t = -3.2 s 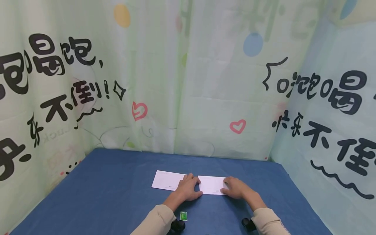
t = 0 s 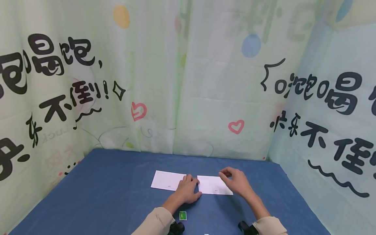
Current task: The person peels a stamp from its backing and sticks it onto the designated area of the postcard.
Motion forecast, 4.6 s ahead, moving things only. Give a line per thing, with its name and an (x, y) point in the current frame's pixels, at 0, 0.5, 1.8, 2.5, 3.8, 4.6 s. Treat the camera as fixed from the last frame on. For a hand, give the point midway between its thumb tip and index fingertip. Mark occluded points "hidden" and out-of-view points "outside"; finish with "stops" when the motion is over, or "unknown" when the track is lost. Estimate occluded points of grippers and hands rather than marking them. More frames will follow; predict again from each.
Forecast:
left hand: (205, 186) (204, 185) (187, 185) (178, 184) (166, 184) (166, 187)
right hand: (224, 173) (220, 173) (205, 183) (195, 189) (185, 200) (186, 212)

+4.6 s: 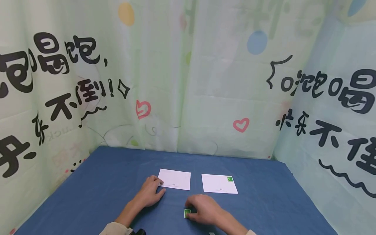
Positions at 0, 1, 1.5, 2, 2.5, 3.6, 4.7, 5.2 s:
small green postage stamp: (187, 213) (187, 215) (188, 215) (186, 214) (187, 212) (188, 208) (193, 194) (195, 189)
left hand: (170, 186) (171, 187) (171, 187) (171, 187) (171, 187) (183, 186) (194, 188) (197, 189)
right hand: (191, 211) (193, 216) (197, 218) (198, 216) (199, 214) (198, 205) (203, 192) (205, 188)

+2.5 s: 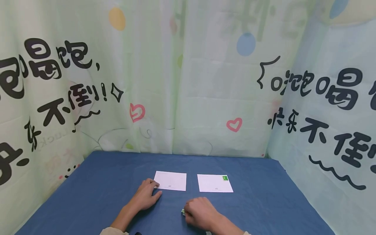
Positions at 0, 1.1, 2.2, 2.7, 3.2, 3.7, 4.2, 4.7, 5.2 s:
small green postage stamp: (183, 211) (184, 207) (188, 193) (190, 189) (190, 188) (189, 188) stops
left hand: (167, 188) (179, 186) (190, 188) stops
right hand: (195, 213) (194, 204) (198, 192) (200, 187) (199, 187) (198, 187) (198, 187) (200, 180) (194, 186)

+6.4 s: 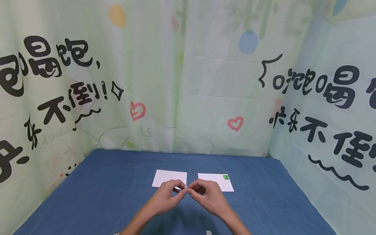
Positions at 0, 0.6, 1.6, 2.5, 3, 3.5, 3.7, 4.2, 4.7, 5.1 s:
white stamp backing paper: hidden (189, 187) (196, 182) (195, 220) stops
right hand: (191, 189) (195, 186) (203, 181) (199, 183) (192, 189) stops

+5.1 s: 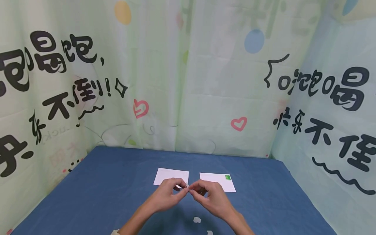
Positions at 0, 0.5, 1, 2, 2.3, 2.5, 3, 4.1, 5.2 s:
small green postage stamp: (188, 187) (189, 189) (188, 189) (188, 186) (188, 184) (189, 184) (187, 181) (186, 178) (187, 178)
left hand: (195, 188) (194, 189) (192, 189) (181, 181) (177, 178) (174, 177) (170, 177) (166, 179) (166, 185)
right hand: (194, 189) (194, 190) (196, 189) (196, 184) (195, 183) (195, 182) (194, 179) (193, 176) (193, 175)

